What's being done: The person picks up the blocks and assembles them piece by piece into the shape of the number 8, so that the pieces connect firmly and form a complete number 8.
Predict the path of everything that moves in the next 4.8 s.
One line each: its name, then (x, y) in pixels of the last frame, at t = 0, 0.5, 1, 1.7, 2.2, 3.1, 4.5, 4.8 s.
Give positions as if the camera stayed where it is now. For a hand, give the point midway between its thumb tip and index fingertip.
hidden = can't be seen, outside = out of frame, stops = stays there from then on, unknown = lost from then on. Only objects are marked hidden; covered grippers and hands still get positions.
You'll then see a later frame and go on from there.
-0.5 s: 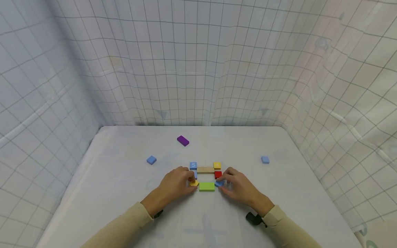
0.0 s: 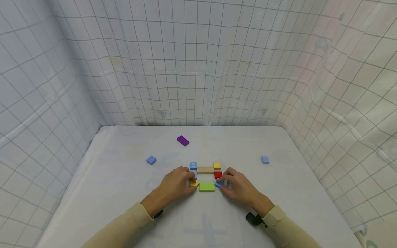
left hand: (189, 186) (189, 186) (185, 175) (185, 175) (185, 175) (185, 175) (187, 166) (187, 166)
right hand: (213, 186) (213, 186) (216, 175) (216, 175) (216, 175) (216, 175) (241, 160) (252, 156)

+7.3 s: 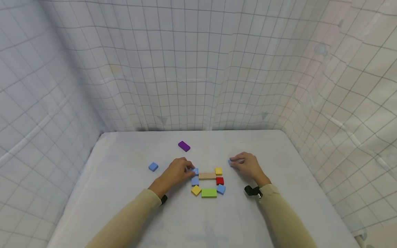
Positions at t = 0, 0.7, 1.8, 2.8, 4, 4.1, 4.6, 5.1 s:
blue square block: (231, 163) (223, 163) (217, 164) stops
left hand: (188, 172) (188, 172) (188, 172) (188, 172) (167, 161) (162, 160) (150, 165) (150, 165)
right hand: (225, 162) (216, 162) (211, 163) stops

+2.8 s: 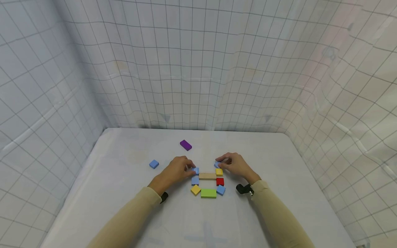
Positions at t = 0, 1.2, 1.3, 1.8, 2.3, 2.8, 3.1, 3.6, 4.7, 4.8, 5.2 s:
blue square block: (154, 164) hidden hidden (154, 163) (155, 163) (158, 162) (163, 162) (172, 162) (187, 160) (187, 160) (190, 160)
left hand: (189, 171) (168, 159) (163, 158) (151, 162) (152, 163) (156, 162) (160, 161) (167, 160) (181, 159) (182, 159) (184, 159)

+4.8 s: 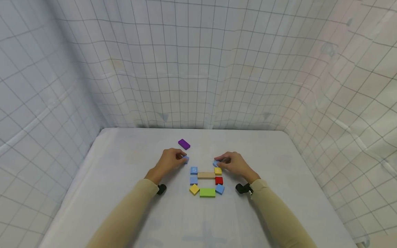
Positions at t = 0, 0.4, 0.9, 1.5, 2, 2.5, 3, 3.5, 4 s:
blue square block: (185, 159) (188, 159) (192, 160) (194, 161) stops
left hand: (180, 158) (183, 158) (185, 159) (188, 160) stops

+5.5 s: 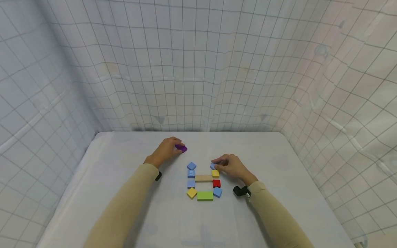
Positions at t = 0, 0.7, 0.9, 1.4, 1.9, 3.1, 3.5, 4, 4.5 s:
purple rectangular block: (181, 147) (184, 149) (186, 150) (190, 152) (194, 154) (201, 158) (202, 160) (203, 161) (204, 163)
left hand: (176, 149) (179, 149) (180, 150) (184, 153) (187, 154) (194, 157) (195, 158) (196, 160) (197, 161)

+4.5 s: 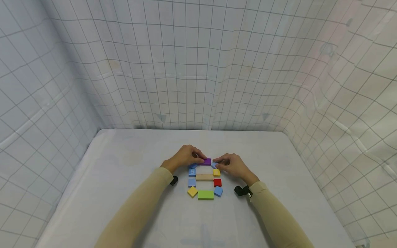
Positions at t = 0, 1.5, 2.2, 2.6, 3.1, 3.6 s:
left hand: (198, 160) (198, 159) (187, 160) stops

